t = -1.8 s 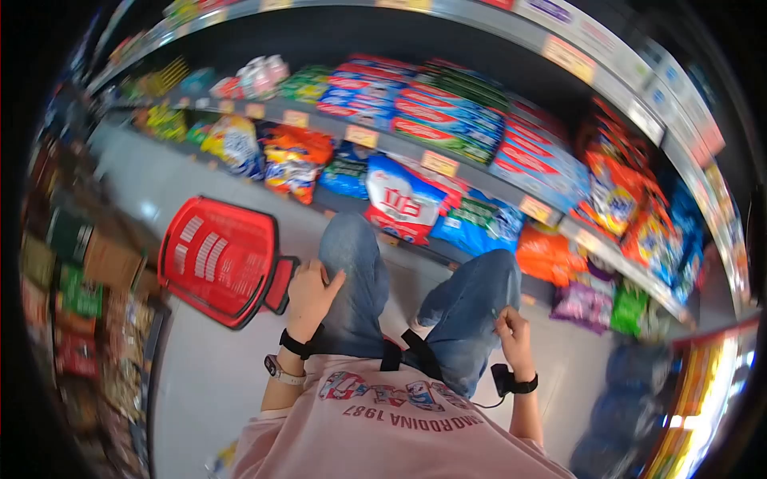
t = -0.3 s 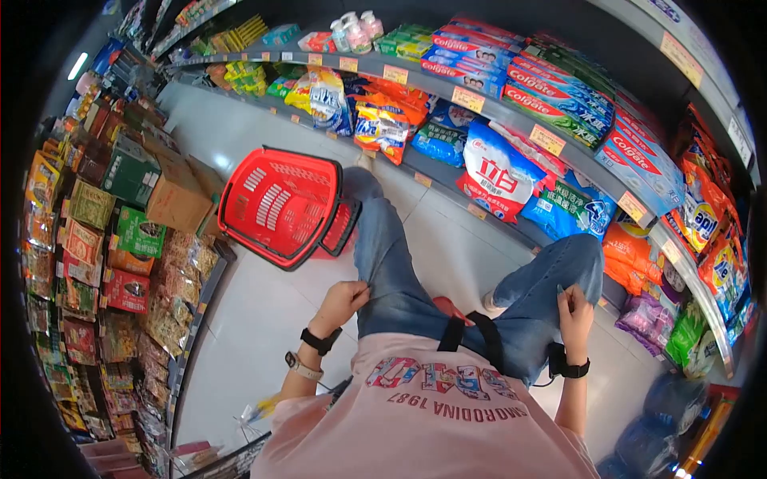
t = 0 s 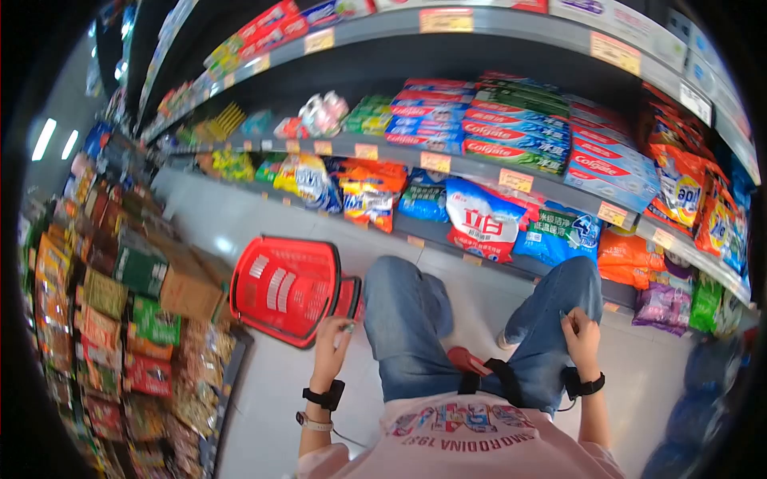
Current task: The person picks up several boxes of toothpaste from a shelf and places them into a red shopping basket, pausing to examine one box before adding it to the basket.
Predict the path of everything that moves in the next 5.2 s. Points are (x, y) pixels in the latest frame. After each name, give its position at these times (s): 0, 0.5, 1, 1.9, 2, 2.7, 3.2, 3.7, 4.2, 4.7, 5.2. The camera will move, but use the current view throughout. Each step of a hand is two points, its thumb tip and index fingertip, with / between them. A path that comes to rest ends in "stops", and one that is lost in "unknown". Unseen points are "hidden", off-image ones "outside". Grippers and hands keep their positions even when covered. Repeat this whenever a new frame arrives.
red shopping basket: (288, 290) (298, 287) (324, 282) (328, 263) stops
left hand: (350, 332)/(349, 322) (346, 316)/(338, 296) (368, 338)/(366, 308) (380, 309)/(371, 285) (380, 310)/(370, 286) (379, 308)/(374, 286) stops
right hand: (567, 316)/(572, 323) (580, 332)/(584, 338) (577, 319)/(581, 325) (582, 314)/(598, 280) stops

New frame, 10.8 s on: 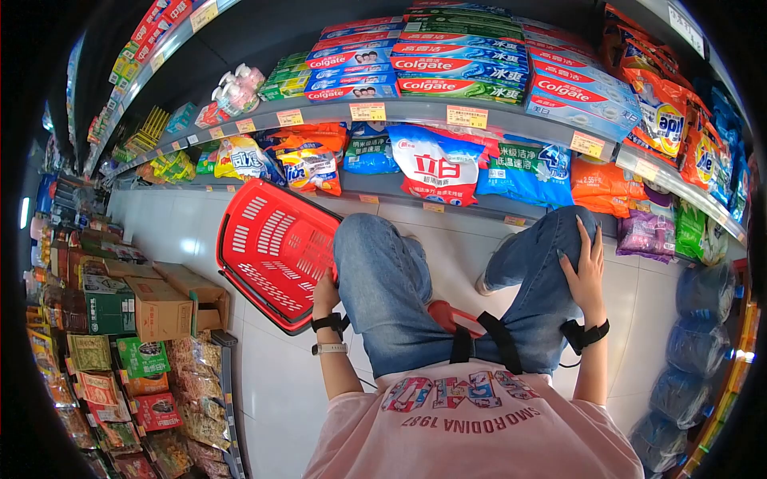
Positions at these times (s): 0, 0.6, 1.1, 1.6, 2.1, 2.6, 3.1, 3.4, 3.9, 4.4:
left hand: (341, 282)/(331, 268) (341, 282)/(330, 269) (342, 280)/(331, 269) (341, 281)/(331, 270) (341, 280)/(331, 268) (341, 280)/(331, 268) (342, 281)/(330, 267) (340, 284)/(328, 269) (342, 279)/(330, 267) (344, 325)/(330, 294)

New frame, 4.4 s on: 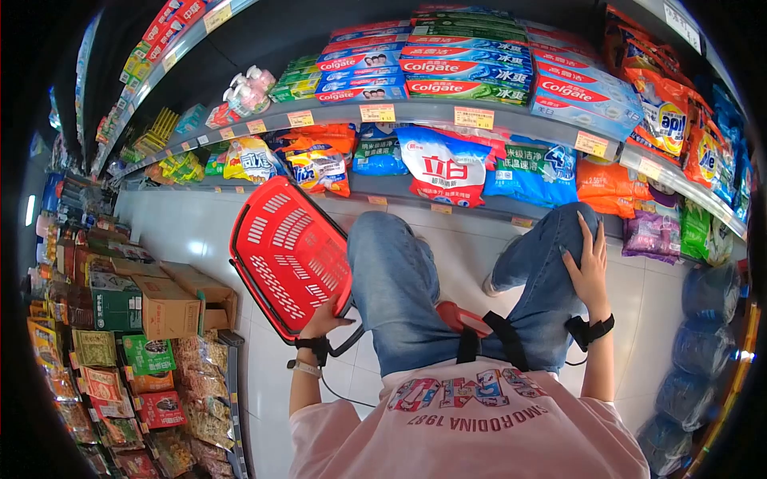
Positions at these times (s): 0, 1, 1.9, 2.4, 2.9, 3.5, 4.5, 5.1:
left hand: (353, 324)/(339, 293) (352, 347)/(349, 312) stops

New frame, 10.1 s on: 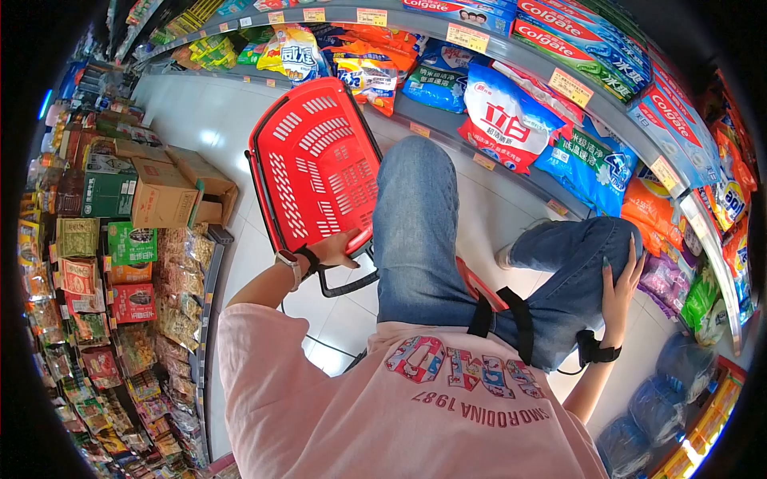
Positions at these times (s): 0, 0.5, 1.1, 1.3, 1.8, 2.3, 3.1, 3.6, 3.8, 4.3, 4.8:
red shopping basket: (315, 169) (315, 169) (316, 169) (316, 170) (316, 170) (320, 175) (330, 197) (328, 188) (331, 190) (332, 187) (328, 182)
left hand: (353, 269)/(360, 232) (356, 268)/(359, 232) (354, 269)/(362, 231) (355, 269)/(360, 232) (357, 268)/(359, 231) (332, 283)/(348, 249) (285, 289)/(312, 267) (299, 293)/(331, 264) (296, 293)/(330, 267) (300, 286)/(330, 265) (313, 284)/(332, 261)

